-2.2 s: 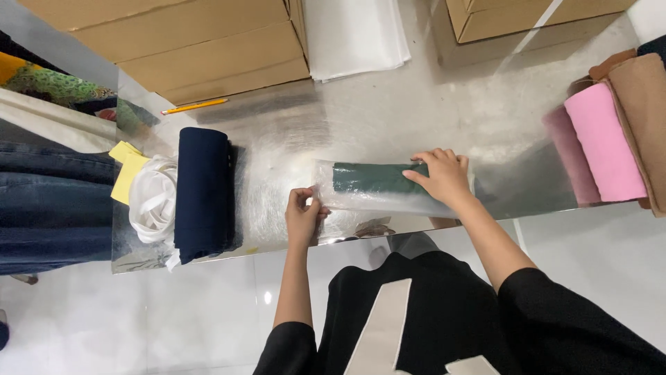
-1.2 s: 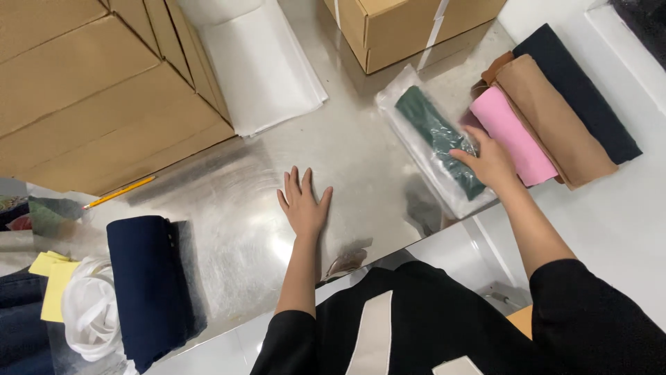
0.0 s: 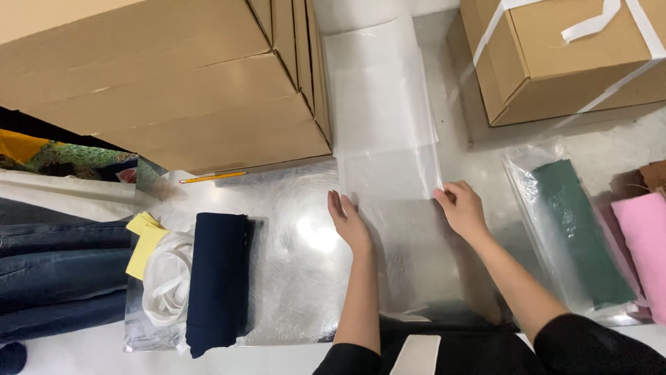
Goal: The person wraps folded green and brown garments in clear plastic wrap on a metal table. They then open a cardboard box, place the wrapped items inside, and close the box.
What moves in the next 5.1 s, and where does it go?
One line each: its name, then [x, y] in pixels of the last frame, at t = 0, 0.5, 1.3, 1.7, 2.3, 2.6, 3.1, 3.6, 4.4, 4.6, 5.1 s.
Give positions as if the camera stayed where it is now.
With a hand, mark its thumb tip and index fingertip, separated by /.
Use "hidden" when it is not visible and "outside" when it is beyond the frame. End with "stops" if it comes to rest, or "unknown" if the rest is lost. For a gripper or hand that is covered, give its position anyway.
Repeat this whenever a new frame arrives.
clear plastic bag: [383, 130] [414, 203] [414, 232] [412, 235] [418, 205] [424, 225] [416, 222] [422, 223] [422, 223] [422, 214] [415, 216]
left hand: [343, 198]/[328, 193] [385, 251]/[379, 243] [394, 288]/[389, 281] [370, 260]/[365, 255] [405, 321]/[409, 321] [430, 336]/[439, 345] [458, 327]/[456, 310] [449, 320]/[451, 315] [457, 319]/[461, 313] [492, 311]/[496, 301] [506, 307]/[505, 303]
right hand: [435, 192]/[440, 193] [500, 249]/[520, 231] [415, 306]/[417, 305] [441, 289]/[442, 286] [447, 160]/[487, 96] [457, 218]/[471, 184] [506, 335]/[501, 319] [458, 331]/[457, 323] [530, 314]/[531, 307] [537, 306]/[537, 299] [525, 299]/[531, 302]

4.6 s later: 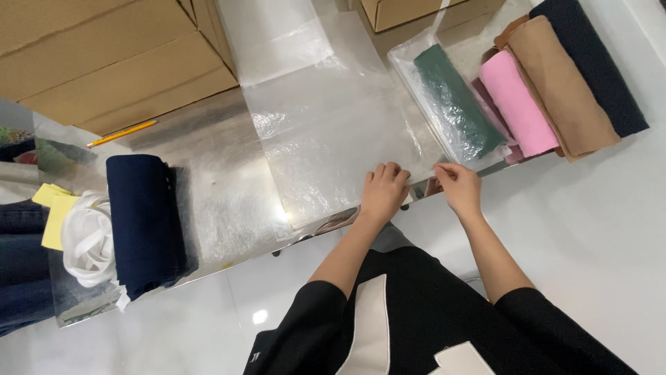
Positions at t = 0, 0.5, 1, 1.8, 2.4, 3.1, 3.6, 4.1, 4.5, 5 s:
tan rolled garment: [562, 86] [562, 86] [562, 86] [562, 86] [562, 86] [562, 86] [560, 81] [559, 85] [566, 73] [505, 107]
left hand: [405, 188]/[405, 177] [415, 182]/[413, 178] [297, 223]/[296, 221] [322, 182]/[323, 163] [314, 182]/[319, 162] [345, 198]/[338, 165] [375, 196]/[382, 163] [526, 148]/[519, 130] [581, 87]/[534, 98] [486, 96]/[472, 115]
right hand: [435, 170]/[435, 166] [428, 171]/[435, 175] [427, 168]/[435, 171] [322, 185]/[329, 167] [290, 92]/[304, 43] [375, 189]/[372, 175] [573, 97]/[593, 83] [544, 112]/[577, 87] [563, 122]/[579, 79] [542, 187]/[516, 100]

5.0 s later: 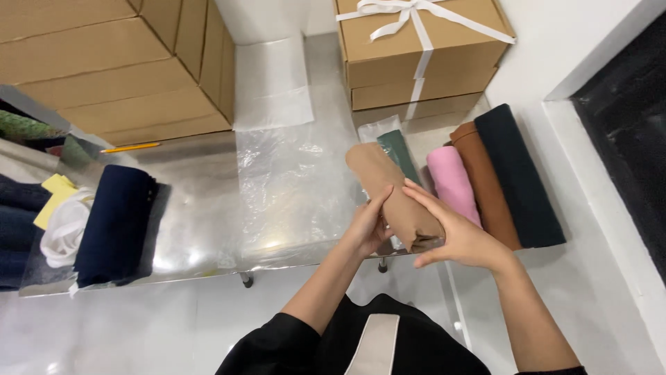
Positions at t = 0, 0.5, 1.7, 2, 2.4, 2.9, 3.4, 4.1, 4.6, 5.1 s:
clear plastic bag: [295, 177] [295, 177] [300, 168] [300, 168] [300, 170] [297, 170] [296, 172] [278, 179] [307, 177] [306, 182]
tan rolled garment: [394, 196] [347, 186] [387, 224] [384, 227] [371, 230] [365, 224] [330, 250] [320, 197] [305, 190] [303, 190]
left hand: [393, 183]/[395, 196] [324, 207]/[331, 214] [290, 254]/[294, 232] [280, 242]/[288, 234] [277, 245]/[282, 241] [274, 249]/[277, 242] [259, 230]/[272, 215] [238, 246]/[255, 226] [231, 239]/[226, 227] [265, 241]/[265, 245]
right hand: [410, 272]/[404, 192] [353, 179]/[378, 158] [371, 215]/[394, 205] [369, 219]/[395, 209] [351, 225]/[378, 211] [344, 221]/[371, 205] [313, 266]/[323, 226] [315, 189]/[331, 178] [304, 196]/[316, 181] [295, 228]/[287, 207]

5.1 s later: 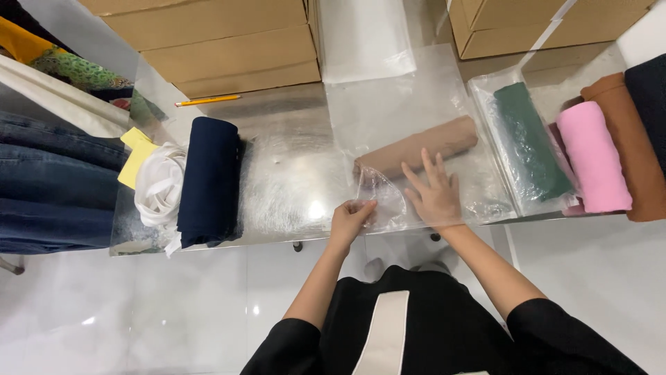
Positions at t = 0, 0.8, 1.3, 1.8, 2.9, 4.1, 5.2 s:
clear plastic bag: [414, 141] [405, 146] [402, 147] [392, 155] [377, 157] [387, 167] [370, 153]
tan rolled garment: [416, 149] [404, 133] [397, 120] [378, 115] [353, 88] [363, 95] [361, 94]
left hand: [380, 203]/[372, 208] [364, 210]/[358, 222] [380, 195]/[346, 190] [368, 214]/[345, 211] [355, 208]/[343, 203] [333, 196]/[342, 195] [344, 129]/[333, 115]
right hand: [407, 190]/[401, 167] [397, 172]/[393, 151] [386, 156]/[385, 137] [373, 152]/[368, 132] [347, 125]/[342, 107] [467, 227]/[459, 233] [369, 109]/[373, 93]

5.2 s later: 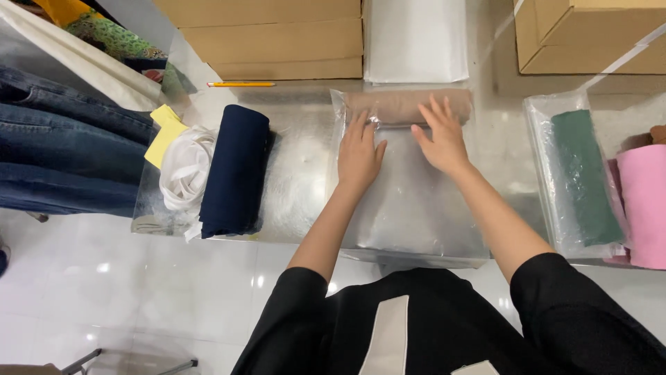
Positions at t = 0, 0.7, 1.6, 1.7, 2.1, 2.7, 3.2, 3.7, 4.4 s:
clear plastic bag: [408, 175] [413, 165] [423, 163] [423, 163] [423, 163] [423, 163] [423, 163] [423, 163] [420, 171]
tan rolled garment: [407, 107] [410, 104] [422, 96] stops
left hand: [383, 143]/[373, 126] [382, 143]/[378, 116] [386, 140]/[380, 119] [386, 141]/[380, 119] [387, 140]/[380, 120] [387, 141]/[379, 120] [387, 176]/[372, 154] [361, 216]/[352, 194] [358, 226]/[351, 209]
right hand: [414, 126]/[420, 107] [416, 134]/[415, 113] [400, 138]/[402, 121] [386, 141]/[387, 122] [466, 135]/[470, 117] [437, 163]/[441, 144] [391, 211]/[395, 185] [474, 232]/[487, 215] [494, 273]/[494, 272]

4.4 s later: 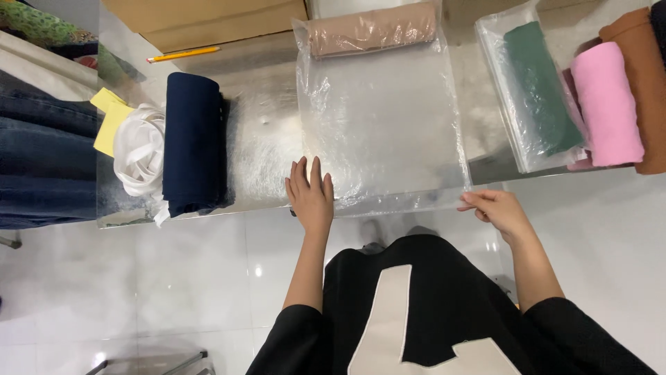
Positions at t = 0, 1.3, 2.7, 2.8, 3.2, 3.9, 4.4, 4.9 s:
clear plastic bag: [380, 109] [383, 122] [391, 114] [391, 110] [389, 111] [376, 73] [371, 60] [378, 111]
tan rolled garment: [371, 30] [371, 30] [371, 30] [371, 30] [371, 30] [368, 41] [370, 37] [369, 71]
left hand: [327, 175]/[316, 159] [409, 204]/[408, 201] [316, 150]/[309, 148] [316, 143]/[310, 140] [316, 132]/[313, 135] [273, 32]/[274, 44] [272, 65]/[280, 75] [304, 144]/[302, 154]
right hand: [465, 197]/[465, 197] [460, 202]/[459, 209] [477, 119]/[485, 108] [468, 108]/[475, 99] [459, 98]/[464, 98] outside/[473, 18] [481, 37]/[480, 44] [459, 118]/[457, 123]

